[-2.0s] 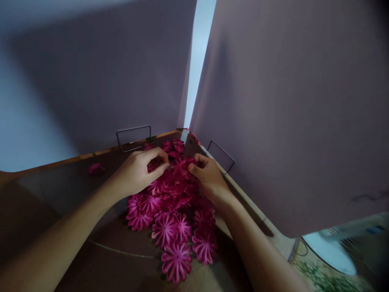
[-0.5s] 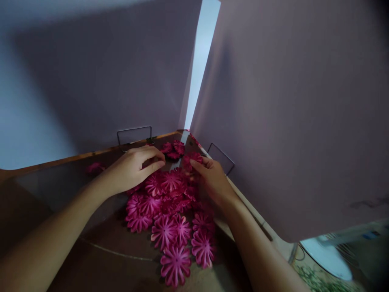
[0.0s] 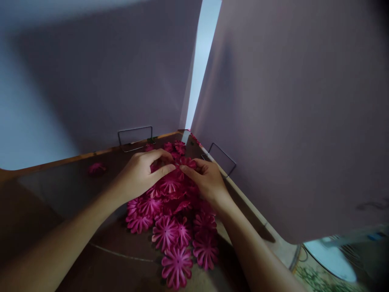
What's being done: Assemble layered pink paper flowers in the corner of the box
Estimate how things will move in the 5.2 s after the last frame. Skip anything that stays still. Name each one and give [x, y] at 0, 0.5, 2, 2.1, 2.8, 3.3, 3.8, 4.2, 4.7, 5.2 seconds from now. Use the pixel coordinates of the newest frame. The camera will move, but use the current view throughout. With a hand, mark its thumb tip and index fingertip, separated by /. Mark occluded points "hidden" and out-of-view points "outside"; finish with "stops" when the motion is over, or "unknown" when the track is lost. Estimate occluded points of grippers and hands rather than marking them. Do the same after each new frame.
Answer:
pink paper flower stack: [185, 165] [182, 166] [184, 163] [184, 163] [185, 168] [182, 169] [169, 155] [180, 161] [204, 150] [181, 164]
left hand: [176, 165]/[173, 162] [175, 163]/[173, 162] [176, 166]/[174, 164] [176, 165]/[175, 163] [183, 172]/[182, 163] [179, 166]/[178, 165] [168, 157]/[166, 154] [175, 160]/[174, 157] [169, 155]/[165, 154] [177, 163]/[177, 161]
right hand: [181, 167]/[184, 172] [179, 170]/[185, 172] [182, 169]/[186, 172] [182, 170]/[186, 172] [182, 175]/[189, 180] [179, 178]/[183, 182] [177, 169]/[178, 162] [183, 163]/[185, 175] [202, 152]/[202, 164] [187, 165]/[180, 162]

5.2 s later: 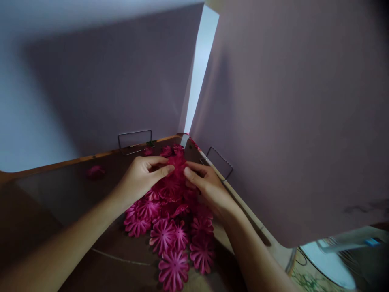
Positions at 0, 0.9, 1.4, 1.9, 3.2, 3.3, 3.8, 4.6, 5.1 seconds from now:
pink paper flower stack: [179, 168] [183, 171] [179, 179] [174, 168] [181, 171] [180, 170] [180, 170] [182, 174] [183, 175]
left hand: [175, 167]/[176, 165] [183, 180]/[178, 166] [173, 168]/[173, 170] [170, 163]/[167, 163] [177, 170]/[178, 168] [176, 169]/[177, 166] [175, 171]/[176, 168] [179, 174]/[179, 173] [181, 176]/[183, 173]
right hand: [185, 169]/[178, 166] [181, 172]/[188, 180] [176, 177]/[185, 180] [180, 173]/[180, 172] [183, 168]/[180, 173] [183, 167]/[179, 168] [182, 169]/[181, 167] [180, 177]/[191, 180] [179, 178]/[190, 182]

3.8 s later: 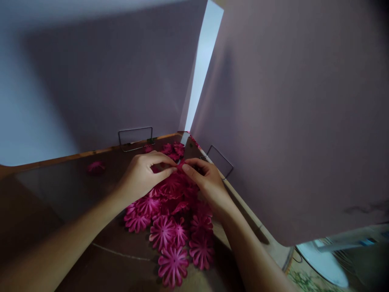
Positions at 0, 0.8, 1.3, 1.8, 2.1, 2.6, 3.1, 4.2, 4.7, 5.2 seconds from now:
pink paper flower stack: [181, 167] [183, 172] [184, 172] [182, 170] [180, 170] [181, 167] [190, 164] [181, 165] [186, 168] [187, 167]
pink paper flower: hidden hidden hidden hidden hidden [174, 162] [152, 143] [174, 191] stops
left hand: [176, 168]/[176, 165] [180, 171]/[180, 170] [182, 173]/[184, 170] [178, 168]/[180, 167] [176, 164]/[178, 162] [172, 159]/[172, 156] [150, 141]/[151, 138] [172, 161]/[172, 156] [179, 170]/[182, 163] [181, 171]/[183, 166]
right hand: [183, 166]/[181, 164] [181, 174]/[192, 178] [180, 175]/[191, 179] [181, 173]/[190, 178] [182, 172]/[190, 178] [181, 171]/[191, 177] [194, 162]/[199, 172] [183, 166]/[180, 171] [181, 167]/[182, 172] [181, 168]/[186, 175]

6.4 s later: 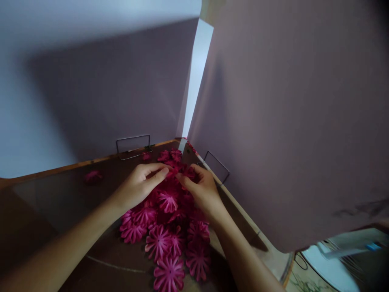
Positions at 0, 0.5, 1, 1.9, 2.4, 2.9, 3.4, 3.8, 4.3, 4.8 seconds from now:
pink paper flower stack: [175, 173] [175, 171] [171, 171] [166, 177] [172, 171] hidden hidden hidden hidden hidden
left hand: [171, 172]/[175, 169] [169, 171]/[171, 166] [168, 172]/[169, 166] [170, 178]/[166, 177] [168, 170]/[164, 171] [166, 163]/[162, 153] [170, 169]/[170, 165] [173, 180]/[176, 175] [169, 171]/[168, 166] [173, 177]/[175, 173]
right hand: [177, 175]/[183, 180] [174, 176]/[178, 181] [176, 174]/[182, 181] [174, 175]/[173, 176] [180, 170]/[184, 176] [191, 162]/[187, 165] [189, 180]/[182, 157] [180, 187]/[174, 154] [175, 179]/[169, 181] [176, 178]/[174, 186]

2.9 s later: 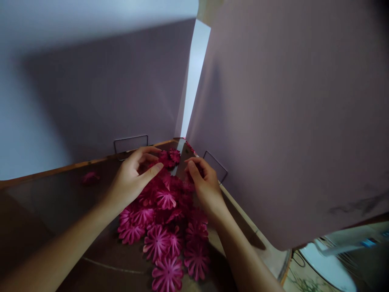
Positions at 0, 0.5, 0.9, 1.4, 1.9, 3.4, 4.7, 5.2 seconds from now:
left hand: [164, 163]/[160, 153] [168, 169]/[168, 165] [171, 180]/[174, 175] [167, 171]/[166, 166] [170, 177]/[173, 173] [170, 174]/[172, 174] [173, 179]/[173, 172] [171, 175]/[172, 175]
right hand: [189, 162]/[185, 165] [188, 180]/[180, 157] [178, 187]/[172, 154] [173, 179]/[167, 181] [173, 178]/[172, 186] [170, 180]/[168, 184] [173, 176]/[176, 180] [176, 175]/[178, 181]

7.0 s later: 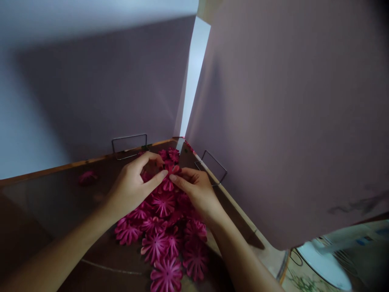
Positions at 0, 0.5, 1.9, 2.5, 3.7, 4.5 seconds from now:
layered pink paper flower: [171, 176] [174, 177] [185, 168] [178, 168] [171, 180] [174, 180]
left hand: [167, 170]/[164, 165] [168, 174]/[173, 172] [153, 158]/[154, 157] [159, 162]/[161, 161] [168, 172]/[165, 167] [170, 178]/[171, 170]
right hand: [171, 176]/[167, 174] [172, 175]/[173, 177] [189, 163]/[191, 171] [179, 170]/[178, 172] [169, 178]/[173, 187] [172, 173]/[182, 183]

